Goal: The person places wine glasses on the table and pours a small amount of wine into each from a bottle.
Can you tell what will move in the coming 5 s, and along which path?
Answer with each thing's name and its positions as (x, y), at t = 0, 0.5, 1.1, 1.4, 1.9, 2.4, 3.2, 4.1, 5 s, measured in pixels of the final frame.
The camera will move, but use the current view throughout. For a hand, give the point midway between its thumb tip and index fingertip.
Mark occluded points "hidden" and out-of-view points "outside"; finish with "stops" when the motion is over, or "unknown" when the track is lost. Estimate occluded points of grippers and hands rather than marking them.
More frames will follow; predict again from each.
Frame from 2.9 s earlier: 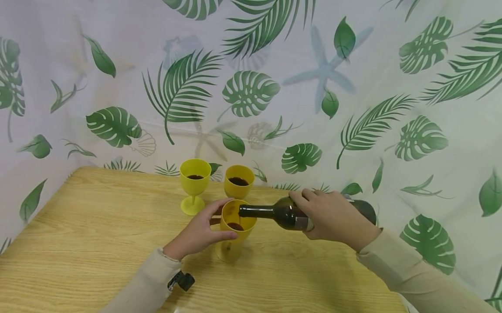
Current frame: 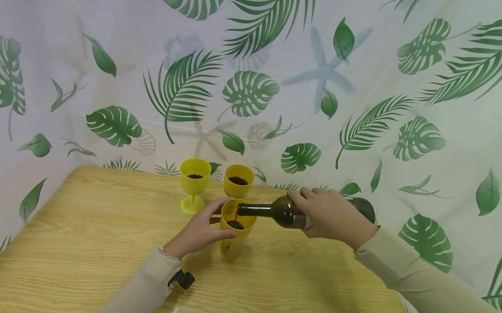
dark green wine bottle: (309, 211) (310, 212) (308, 210) (308, 210) (308, 210) (310, 209) (310, 208) (309, 205) (309, 200)
right hand: (301, 208) (302, 208) (302, 207) (303, 207) (303, 207) (304, 207) (304, 204) (303, 200) (302, 198)

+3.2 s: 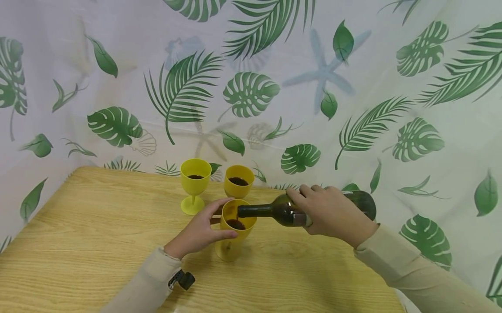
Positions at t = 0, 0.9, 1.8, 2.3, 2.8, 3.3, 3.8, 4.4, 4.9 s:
dark green wine bottle: (310, 209) (309, 206) (309, 201) (309, 200) (308, 197) (307, 198) (306, 198) (306, 197) (304, 194)
right hand: (303, 205) (302, 201) (301, 198) (302, 196) (299, 194) (299, 195) (298, 196) (297, 193) (297, 189)

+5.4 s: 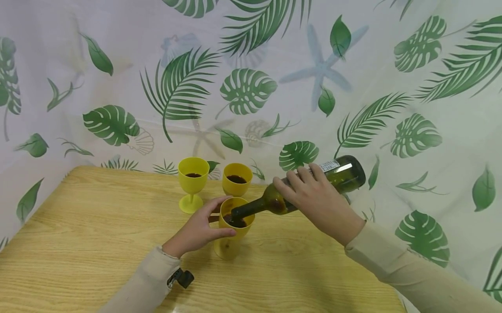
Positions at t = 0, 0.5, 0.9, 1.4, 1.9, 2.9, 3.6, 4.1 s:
dark green wine bottle: (301, 190) (301, 189) (301, 190) (302, 183) (298, 186) (294, 205) (290, 207) (283, 205)
right hand: (294, 183) (293, 183) (293, 183) (293, 178) (290, 183) (288, 200) (288, 201) (283, 202)

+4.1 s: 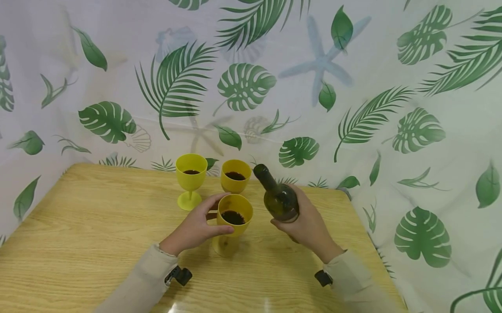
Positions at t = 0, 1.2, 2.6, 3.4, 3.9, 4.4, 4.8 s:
dark green wine bottle: (282, 203) (304, 212) (329, 194) (334, 190) stops
right hand: (283, 199) (306, 199) (328, 185) (335, 183) (337, 191) (337, 195) (336, 198)

